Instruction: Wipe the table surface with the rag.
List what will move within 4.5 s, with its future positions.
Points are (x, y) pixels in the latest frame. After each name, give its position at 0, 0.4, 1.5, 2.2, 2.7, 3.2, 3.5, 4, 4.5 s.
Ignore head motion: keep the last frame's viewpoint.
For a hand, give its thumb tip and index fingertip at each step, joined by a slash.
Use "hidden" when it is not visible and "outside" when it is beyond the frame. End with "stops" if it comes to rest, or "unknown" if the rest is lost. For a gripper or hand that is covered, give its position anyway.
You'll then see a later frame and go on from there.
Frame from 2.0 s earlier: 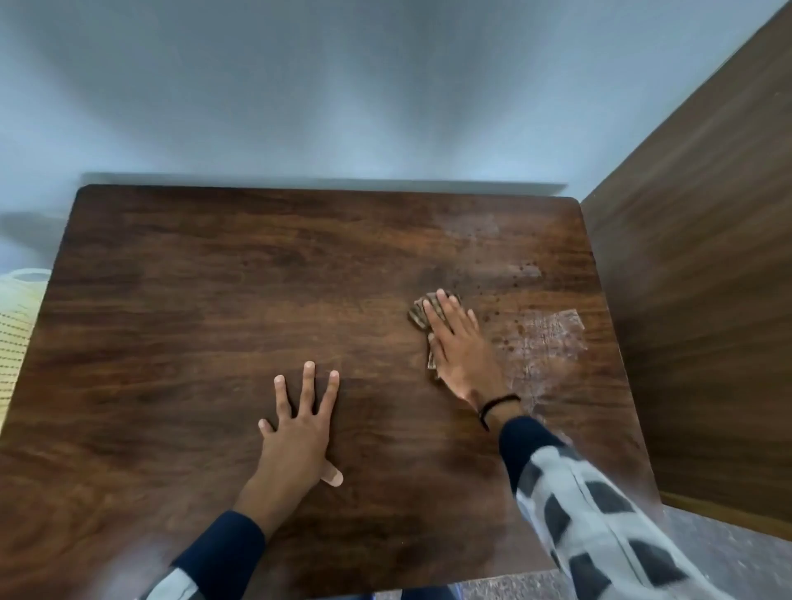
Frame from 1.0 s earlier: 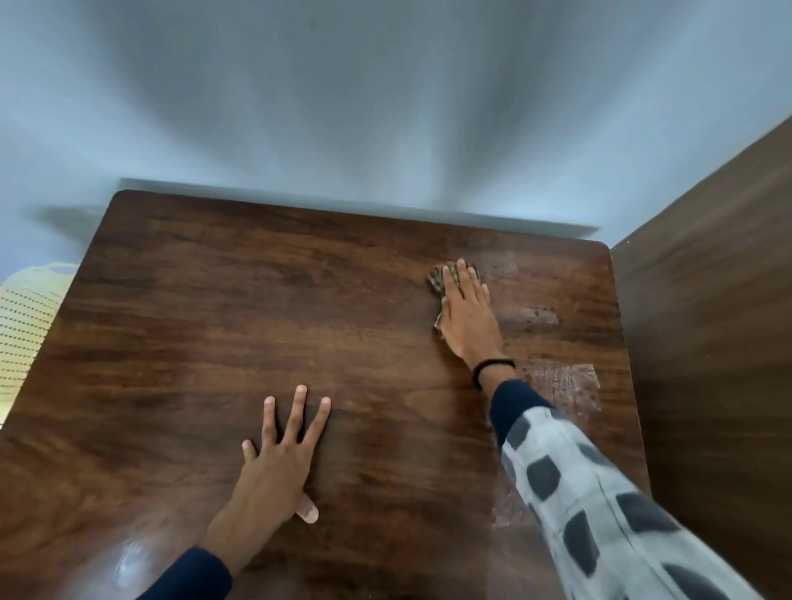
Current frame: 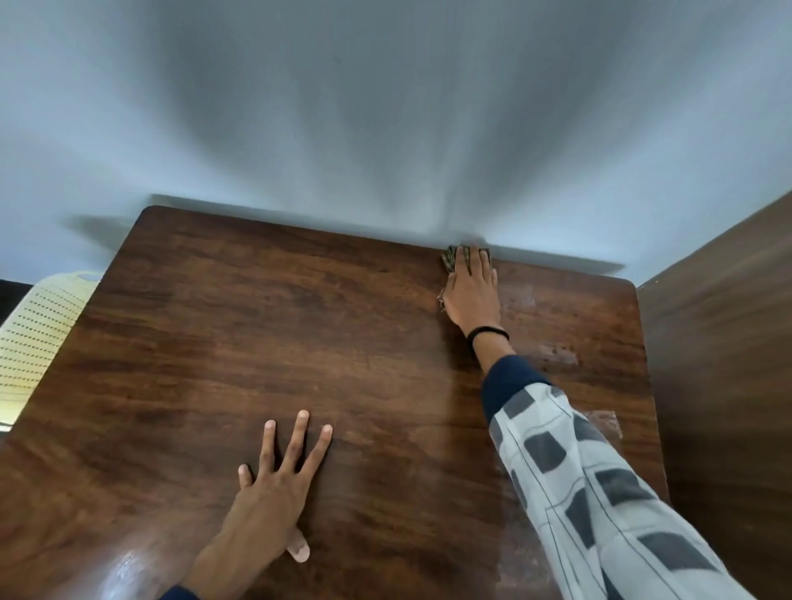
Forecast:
green checkered rag: (460, 268) (503, 273) (495, 289) (488, 362) (476, 472) outside (470, 555) outside outside
left hand: (309, 557)/(320, 425) (310, 559)/(323, 424) (308, 562)/(321, 425) (305, 569)/(327, 430) (300, 571)/(330, 428) (299, 579)/(334, 433) stops
right hand: (458, 274)/(467, 248) (503, 277)/(512, 252) (492, 296)/(501, 270) (486, 373)/(497, 342) (470, 478)/(484, 435) outside/(467, 586) (467, 574)/(481, 524) outside outside

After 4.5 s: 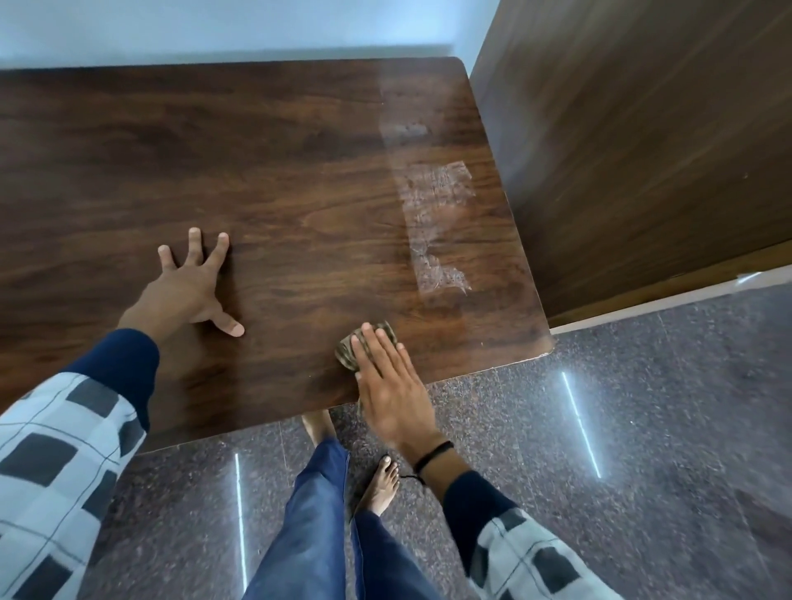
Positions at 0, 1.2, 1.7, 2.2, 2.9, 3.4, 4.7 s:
green checkered rag: (364, 353) (397, 214) (399, 224) (411, 262) (395, 210) (388, 159) (389, 159)
left hand: (241, 345)/(228, 236) (239, 343)/(225, 233) (241, 340)/(225, 233) (240, 336)/(221, 231) (246, 332)/(219, 228) (271, 282)/(231, 188) (333, 205)/(315, 121)
right hand: (365, 375)/(361, 336) (396, 223)/(399, 194) (397, 231)/(398, 203) (406, 272)/(410, 244) (391, 215)/(397, 189) (389, 168)/(392, 144) (386, 164)/(384, 152)

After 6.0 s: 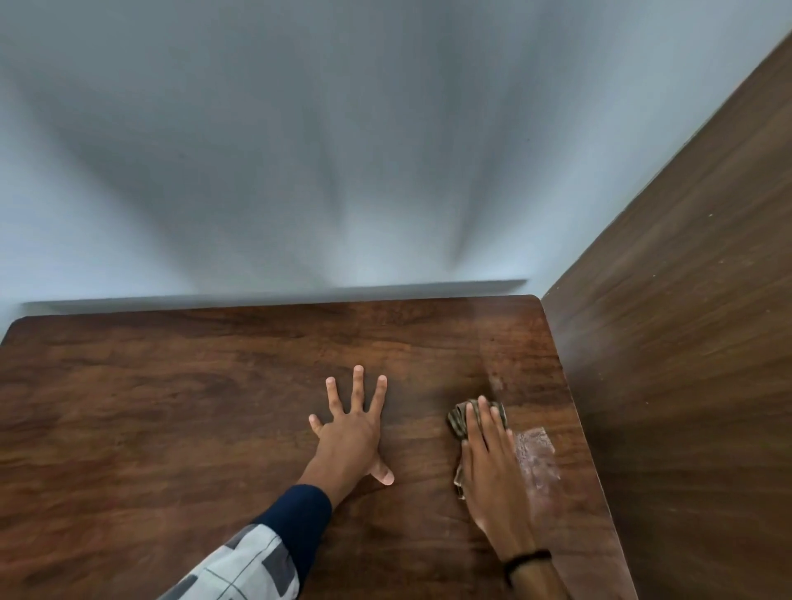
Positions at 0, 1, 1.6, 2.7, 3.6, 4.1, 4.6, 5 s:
green checkered rag: (474, 429) (473, 392) (517, 571) outside outside outside outside (516, 502)
left hand: (391, 484)/(380, 376) (390, 488)/(380, 378) (388, 491)/(384, 380) outside/(450, 533) outside/(449, 528) outside/(447, 524) stops
right hand: (469, 446)/(469, 414) (472, 403)/(475, 366) (514, 592)/(516, 539) outside outside outside outside/(530, 597) (523, 513)/(511, 471)

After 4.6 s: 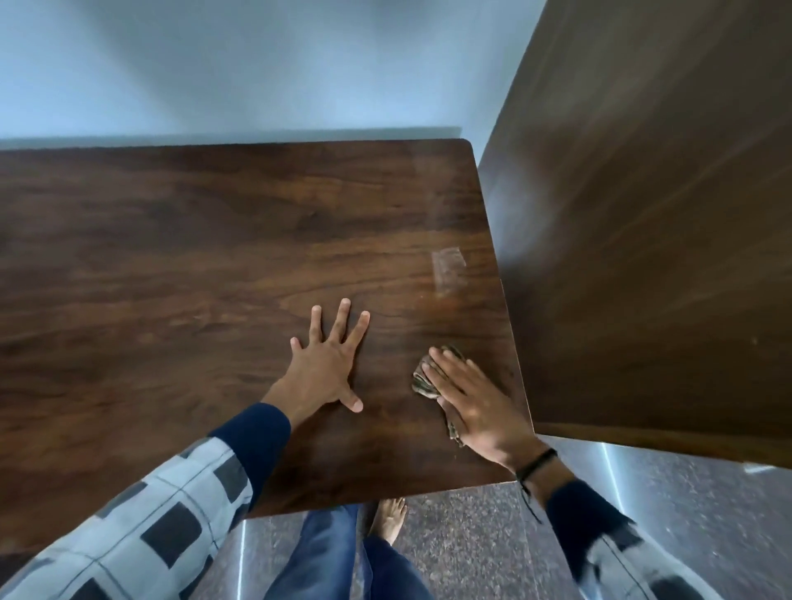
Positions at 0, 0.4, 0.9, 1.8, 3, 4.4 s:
green checkered rag: (439, 379) (423, 297) (432, 232) (415, 215) (426, 207) (440, 153)
left hand: (356, 414)/(362, 312) (355, 414)/(361, 313) (357, 413)/(361, 312) (359, 413)/(360, 311) (372, 345)/(363, 253) (375, 304)/(367, 222)
right hand: (441, 396)/(427, 361) (429, 305)/(420, 273) (430, 240)/(427, 211) (413, 220)/(409, 193) (424, 216)/(426, 189) (437, 156)/(441, 135)

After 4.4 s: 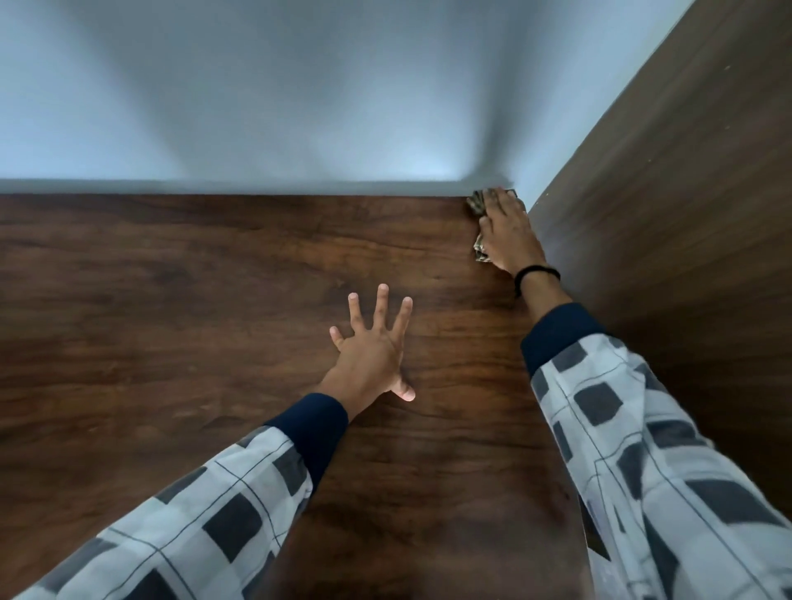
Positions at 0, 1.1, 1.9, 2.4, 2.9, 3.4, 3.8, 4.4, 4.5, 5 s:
green checkered rag: (490, 214) (510, 352) (533, 374) (557, 527) (562, 575) (560, 557) (552, 501) (429, 589) (482, 566) (479, 553)
left hand: (412, 402)/(406, 298) (411, 402)/(407, 299) (411, 407)/(408, 302) (410, 407)/(409, 302) (410, 410)/(410, 304) (415, 469)/(407, 361) (414, 469)/(408, 360) (411, 462)/(406, 354) (412, 462)/(406, 354) (396, 449)/(381, 347)
right hand: (487, 218)/(492, 193) (502, 360)/(516, 327) (529, 385)/(537, 349) (551, 543)/(557, 494) (556, 592)/(561, 539) (549, 571)/(553, 519) (547, 515)/(553, 471) outside/(428, 563) (484, 588)/(480, 537) (475, 570)/(482, 519)

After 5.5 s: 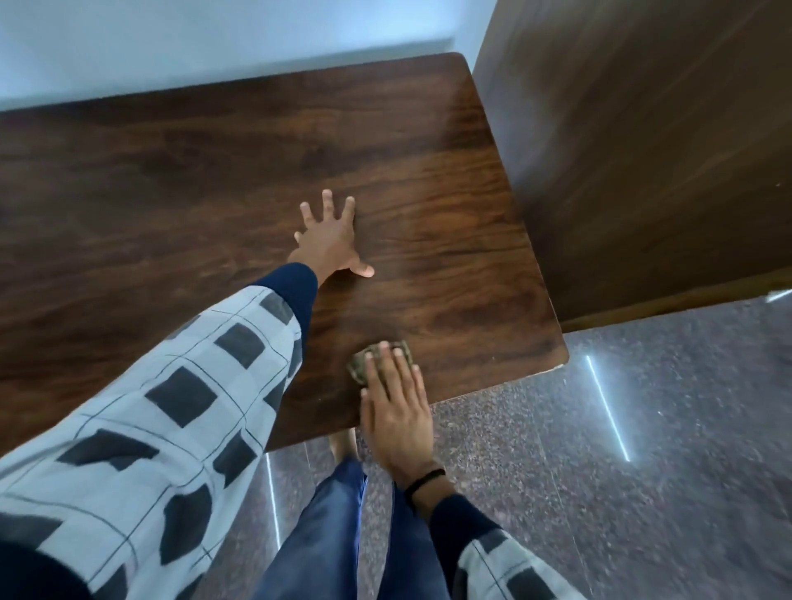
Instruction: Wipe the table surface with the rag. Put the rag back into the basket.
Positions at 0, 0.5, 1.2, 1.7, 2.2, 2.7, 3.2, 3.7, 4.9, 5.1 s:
green checkered rag: (379, 370) (498, 337) (488, 212) (418, 114) (417, 72) (439, 65) (477, 208) (443, 206) hidden hidden
left hand: (370, 278)/(349, 199) (370, 277)/(348, 197) (370, 275)/(347, 196) (368, 276)/(343, 194) (369, 271)/(344, 194) (368, 270)/(344, 193) (367, 270)/(345, 189) (369, 232)/(344, 186) unknown
right hand: (370, 391)/(374, 354) (500, 354)/(494, 320) (486, 217)/(487, 188) (414, 116)/(418, 89) (407, 78)/(417, 46) (442, 65)/(443, 45) (473, 222)/(479, 192) (442, 197)/(441, 176) unknown

